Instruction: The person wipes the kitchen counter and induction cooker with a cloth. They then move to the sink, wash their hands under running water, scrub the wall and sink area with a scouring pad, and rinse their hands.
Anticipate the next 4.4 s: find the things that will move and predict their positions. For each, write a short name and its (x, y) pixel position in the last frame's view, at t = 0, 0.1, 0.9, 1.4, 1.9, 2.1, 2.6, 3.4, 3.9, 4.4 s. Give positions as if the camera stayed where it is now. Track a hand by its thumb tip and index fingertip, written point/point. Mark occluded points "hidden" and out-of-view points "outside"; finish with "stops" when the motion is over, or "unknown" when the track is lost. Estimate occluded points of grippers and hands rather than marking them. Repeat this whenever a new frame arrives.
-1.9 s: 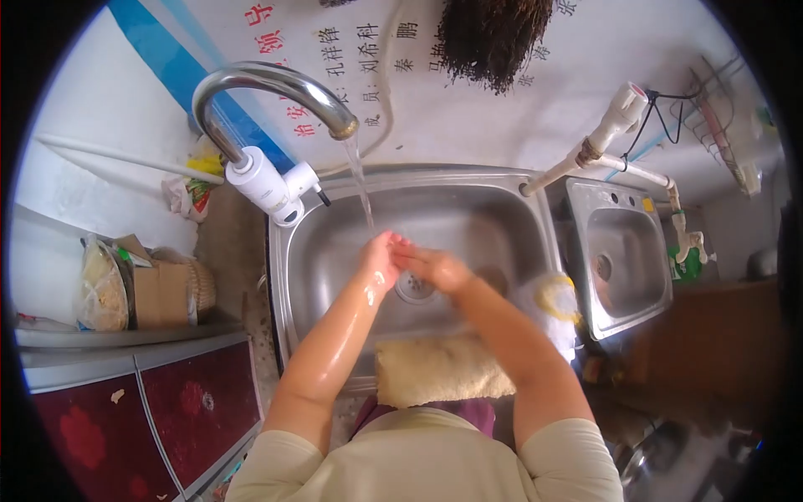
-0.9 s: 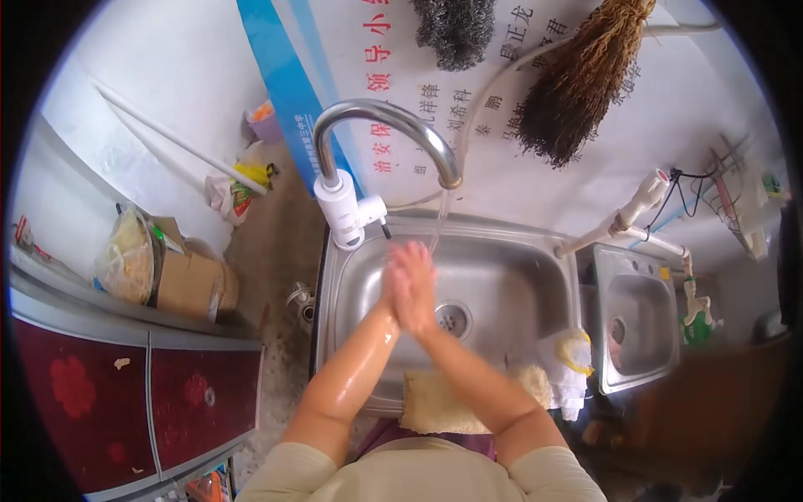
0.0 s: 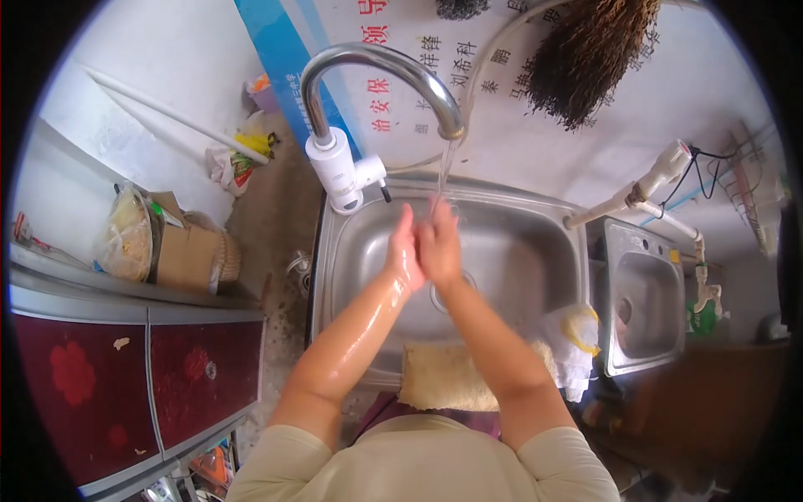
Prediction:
left hand: (395, 206)/(429, 209) (397, 205)/(425, 202) (398, 218)/(431, 214) (429, 223)/(450, 218) (417, 220)/(424, 214) (413, 223)/(427, 222) (424, 214)/(438, 229) (413, 203)/(429, 196) (407, 212)/(429, 206) (400, 213)/(434, 209)
right hand: (419, 224)/(417, 204) (411, 240)/(412, 215) (435, 202)/(421, 226) (451, 203)/(462, 188) (447, 216)/(433, 213) (451, 240)/(449, 226) (433, 212)/(436, 232) (420, 232)/(425, 203) (415, 230)/(412, 211) (441, 202)/(431, 221)

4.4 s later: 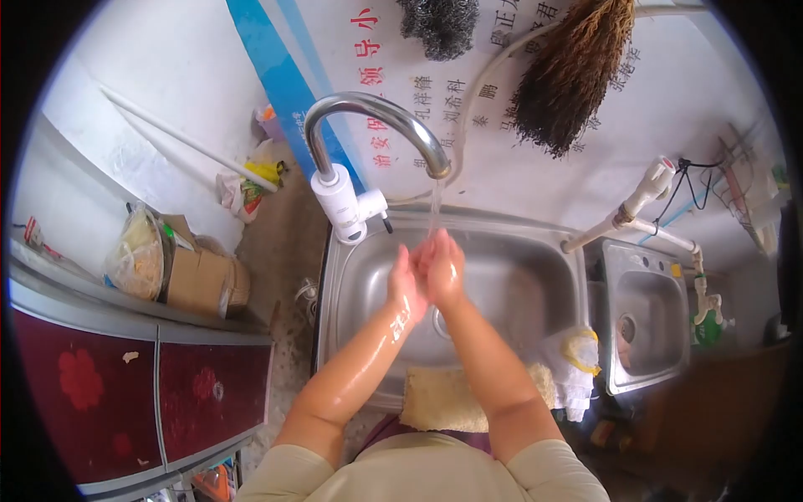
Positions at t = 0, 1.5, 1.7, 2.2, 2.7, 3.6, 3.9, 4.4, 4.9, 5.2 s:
left hand: (401, 244)/(433, 239) (417, 261)/(440, 241) (413, 243)/(444, 235) (414, 242)/(441, 235) (405, 231)/(433, 237) (414, 237)/(435, 233) (407, 236)/(431, 230) (423, 243)/(447, 239) (423, 238)/(436, 245) (424, 233)/(428, 257)
right hand: (439, 232)/(430, 251) (412, 295)/(416, 255) (413, 258)/(429, 222) (424, 237)/(438, 215) (425, 227)/(421, 237) (435, 239)/(449, 213) (397, 257)/(403, 227) (427, 243)/(439, 215) (429, 271)/(453, 242) (438, 268)/(450, 247)

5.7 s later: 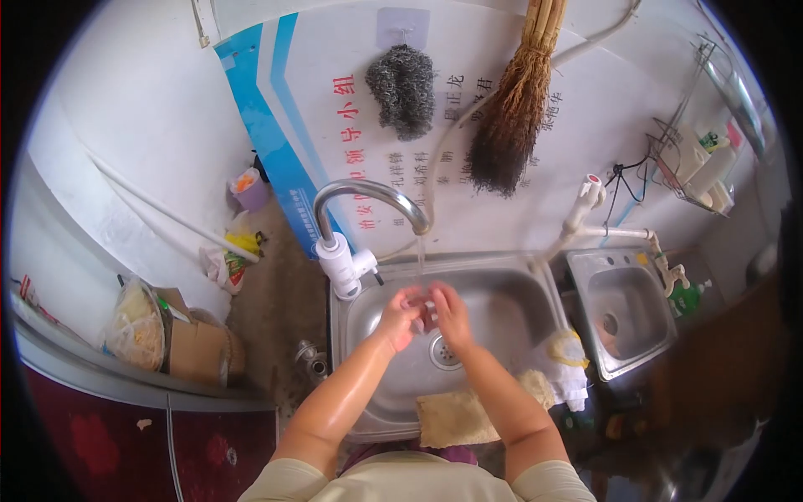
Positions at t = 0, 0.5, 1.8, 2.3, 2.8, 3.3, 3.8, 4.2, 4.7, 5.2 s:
steel wool scouring pad: (403, 90) (403, 90) (432, 64) (407, 82) (436, 58) (458, 37) (418, 90) (406, 176) (384, 176) (440, 227)
left hand: (423, 297)/(421, 290) (413, 282)/(413, 312) (351, 133)/(370, 87) (379, 72)/(403, 43) (377, 59)/(408, 39) (381, 63)/(406, 42) (365, 101)/(390, 76) (347, 130)/(359, 111) (342, 132)/(362, 108) (358, 145)/(391, 111)
right hand: (436, 289)/(432, 284) (436, 294)/(431, 288) (426, 30)/(409, 47) (409, 91)/(435, 52) (426, 55)/(448, 38) (456, 9)/(471, 25) (431, 106)/(420, 67) (391, 211)/(371, 194) (389, 192)/(375, 175) (446, 241)/(440, 217)

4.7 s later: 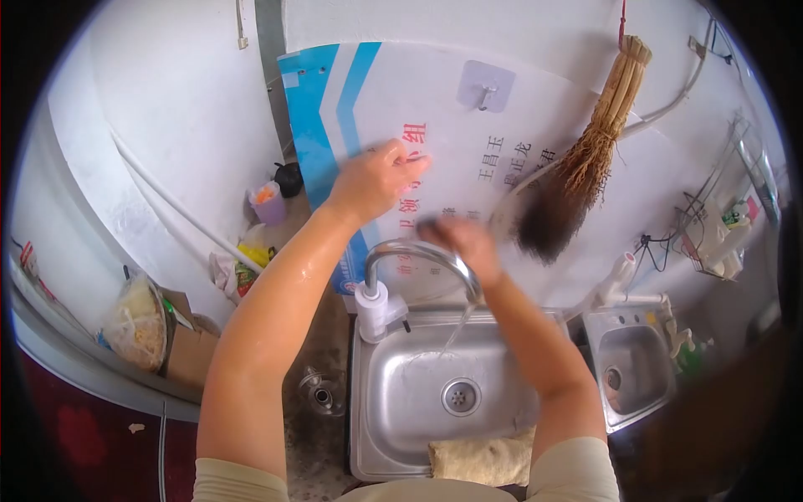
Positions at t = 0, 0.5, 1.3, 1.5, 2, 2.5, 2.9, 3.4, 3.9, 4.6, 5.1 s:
steel wool scouring pad: (434, 231) (477, 283) (520, 285) (520, 285) (535, 277) (544, 295) (524, 291) (512, 257) (486, 272) (542, 298) (494, 297)
straw pot brush: (587, 157) (587, 157) (587, 157) (578, 153) (554, 153) (556, 158) (556, 160) (560, 164) (558, 165) (558, 174) (559, 177)
left hand: (402, 180)/(429, 161) (416, 197)/(458, 170) (543, 197)/(579, 204) (566, 213)/(588, 210) (527, 203)/(561, 218) (526, 201)/(559, 217) (520, 195)/(558, 216) stops
right hand: (439, 248)/(428, 230) (480, 298)/(479, 275) (512, 289)/(535, 274) (510, 291)/(533, 275) (542, 278)/(557, 269) (556, 289)/(568, 290) (529, 289)/(549, 293) (511, 263)/(545, 260) (493, 263)/(497, 260) (522, 295)/(531, 297) (510, 295)/(517, 297)

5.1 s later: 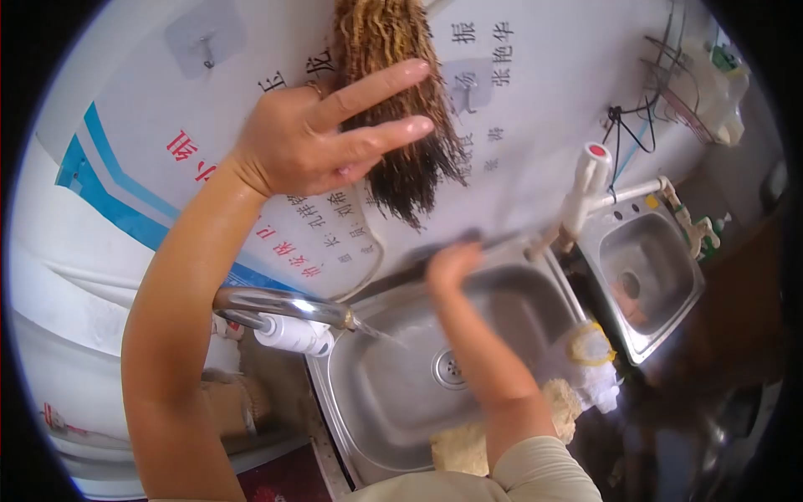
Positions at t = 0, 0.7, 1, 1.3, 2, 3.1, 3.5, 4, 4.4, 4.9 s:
steel wool scouring pad: (444, 248) (418, 234) (396, 230) (396, 265) (359, 227) (394, 355) (366, 323) (338, 273) (315, 267) (286, 273)
straw pot brush: (389, 69) (391, 98) (392, 96) (392, 90) (384, 62) (411, 45) stops
left hand: (348, 133)/(419, 128) (346, 136)/(414, 131) (342, 138)/(411, 132) (348, 139)/(415, 134) (350, 140)/(416, 133) (380, 407)/(376, 400) (374, 374)/(370, 364) (376, 361)/(373, 351) (373, 362)/(369, 353) (216, 283)/(175, 264)
right hand: (462, 240)/(474, 238) (425, 214)/(422, 197) (414, 226)/(400, 206) (402, 276)/(389, 270) (376, 237)/(353, 219) (400, 339)/(372, 330) (380, 326)/(362, 312) (353, 284)/(336, 266) (333, 276)/(315, 265) (305, 267)/(278, 258)

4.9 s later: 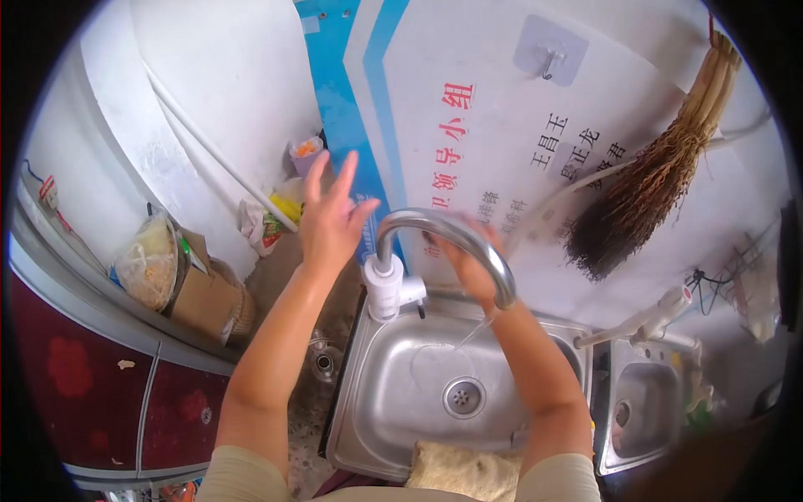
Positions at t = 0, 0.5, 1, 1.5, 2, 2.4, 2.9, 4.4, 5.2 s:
steel wool scouring pad: (433, 237) (446, 301) (455, 351) (482, 290) (482, 294) (482, 289) (508, 295) (533, 229) (449, 357)
left hand: (373, 201)/(355, 157) (391, 203)/(371, 151) (386, 198)/(386, 161) (388, 207)/(381, 164) (388, 204)/(383, 163) (386, 204)/(381, 164) (391, 202)/(386, 166) (405, 235)/(430, 227) (357, 305)/(367, 289)
right hand: (450, 243)/(438, 221) (452, 267)/(451, 246) (463, 336)/(452, 324) (474, 300)/(471, 290) (479, 302)/(484, 289) (481, 299)/(487, 290) (512, 302)/(519, 294) (532, 242)/(533, 226) (462, 341)/(450, 333)

